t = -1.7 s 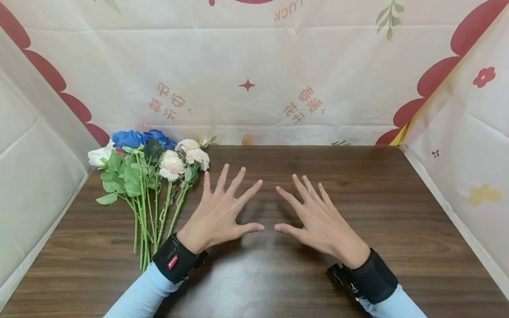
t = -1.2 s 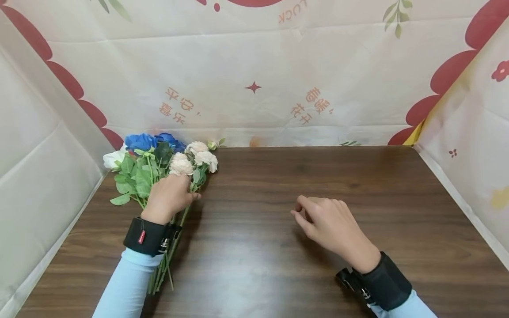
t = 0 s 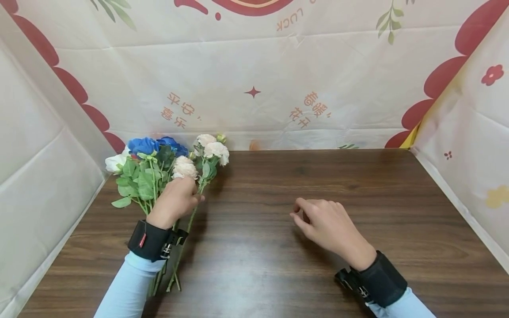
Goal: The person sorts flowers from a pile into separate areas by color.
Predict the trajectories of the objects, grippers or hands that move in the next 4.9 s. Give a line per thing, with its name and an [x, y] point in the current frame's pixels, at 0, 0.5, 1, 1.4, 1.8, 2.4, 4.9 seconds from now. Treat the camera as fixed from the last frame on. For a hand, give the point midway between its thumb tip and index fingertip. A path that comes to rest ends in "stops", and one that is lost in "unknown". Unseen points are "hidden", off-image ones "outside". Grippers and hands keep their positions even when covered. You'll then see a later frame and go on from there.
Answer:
pale pink flower stem: [201, 187] [232, 190] [249, 194] [259, 197] [263, 199] [287, 192] hidden
left hand: [205, 200] [238, 204] [259, 207] [271, 209] [275, 212] [276, 204] [274, 205]
right hand: [300, 215] [293, 218] [273, 231] [269, 229] [272, 231] [295, 219] unknown

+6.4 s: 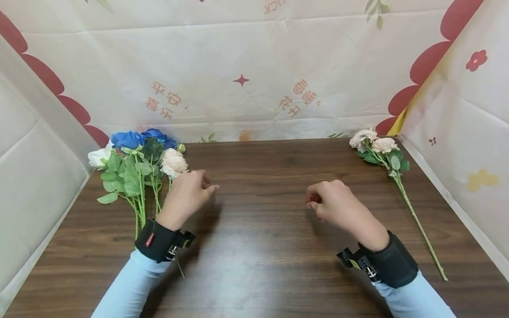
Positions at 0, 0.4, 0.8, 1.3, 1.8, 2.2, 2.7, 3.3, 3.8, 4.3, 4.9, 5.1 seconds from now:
pale pink flower stem: [170, 185] [170, 185] [170, 185] [169, 193] [171, 192] [179, 190] [190, 185] [216, 189] [246, 197] [250, 203] [260, 200] [281, 187]
left hand: [223, 186] [189, 191] [167, 185] [176, 191] [179, 197] [186, 194] [203, 180] [228, 182] [257, 189] [263, 193] [264, 189] [260, 187]
right hand: [316, 205] [314, 209] [313, 208] [313, 208] [313, 208] [313, 208] [314, 207] [305, 206] [271, 214] [264, 225] [272, 222] [291, 208]

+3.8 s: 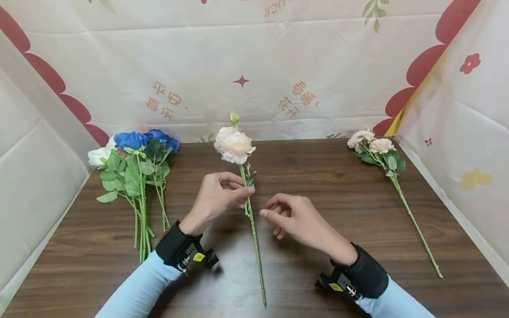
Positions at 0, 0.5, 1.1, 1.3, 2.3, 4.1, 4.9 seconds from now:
pale pink flower stem: [247, 193] [251, 199] [260, 196] [280, 185] [355, 180] [373, 182] [373, 183]
left hand: [257, 187] [262, 192] [263, 187] [259, 185] [257, 191] [253, 187] [220, 174]
right hand: [270, 212] [263, 223] [272, 220] [290, 207] [364, 195] [384, 191] [303, 212]

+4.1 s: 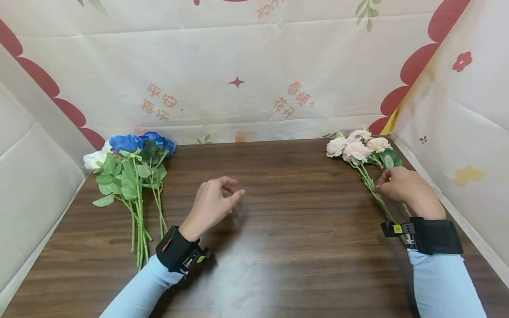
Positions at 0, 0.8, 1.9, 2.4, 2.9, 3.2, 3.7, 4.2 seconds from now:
bright blue rose: [138, 182] [138, 182] [138, 182] [138, 185] [134, 183] [133, 179] [145, 183] [187, 192]
left hand: [250, 188] [216, 176] [142, 173] [147, 176] [140, 167] [136, 161] [149, 156] [193, 164]
right hand: [380, 190] [300, 212] [291, 223] [291, 224] [291, 222] [292, 220] stops

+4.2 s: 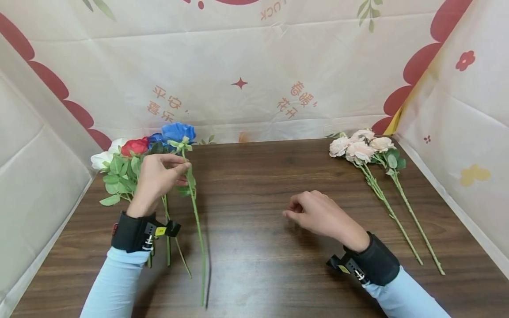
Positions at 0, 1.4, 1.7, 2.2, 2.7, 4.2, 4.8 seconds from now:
bright blue rose: [192, 190] [250, 206] [254, 208] [275, 194] [319, 182] [347, 183] [345, 182]
left hand: [197, 164] [255, 181] [258, 182] [254, 177] [255, 181] [257, 184] [246, 180]
right hand: [294, 216] [261, 229] [266, 230] [287, 211] [328, 191] [359, 196] [347, 182]

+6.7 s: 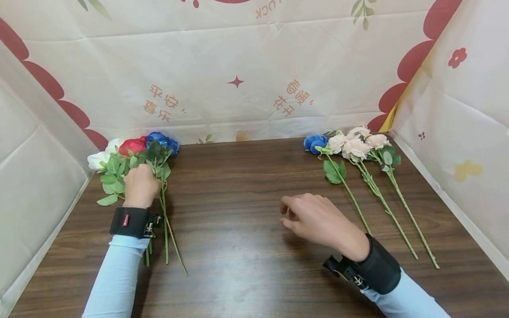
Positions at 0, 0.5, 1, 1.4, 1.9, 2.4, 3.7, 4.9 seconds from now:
dark blue rose with thin stem: [157, 180] [158, 182] [162, 182] [181, 185] [217, 187] [242, 196] [272, 189] [330, 195]
left hand: [161, 182] [155, 179] [160, 173] [190, 169] [226, 169] [251, 180] [257, 183] [257, 185]
right hand: [289, 218] [289, 218] [290, 217] [287, 216] [279, 209] [263, 213] [282, 206] [339, 200]

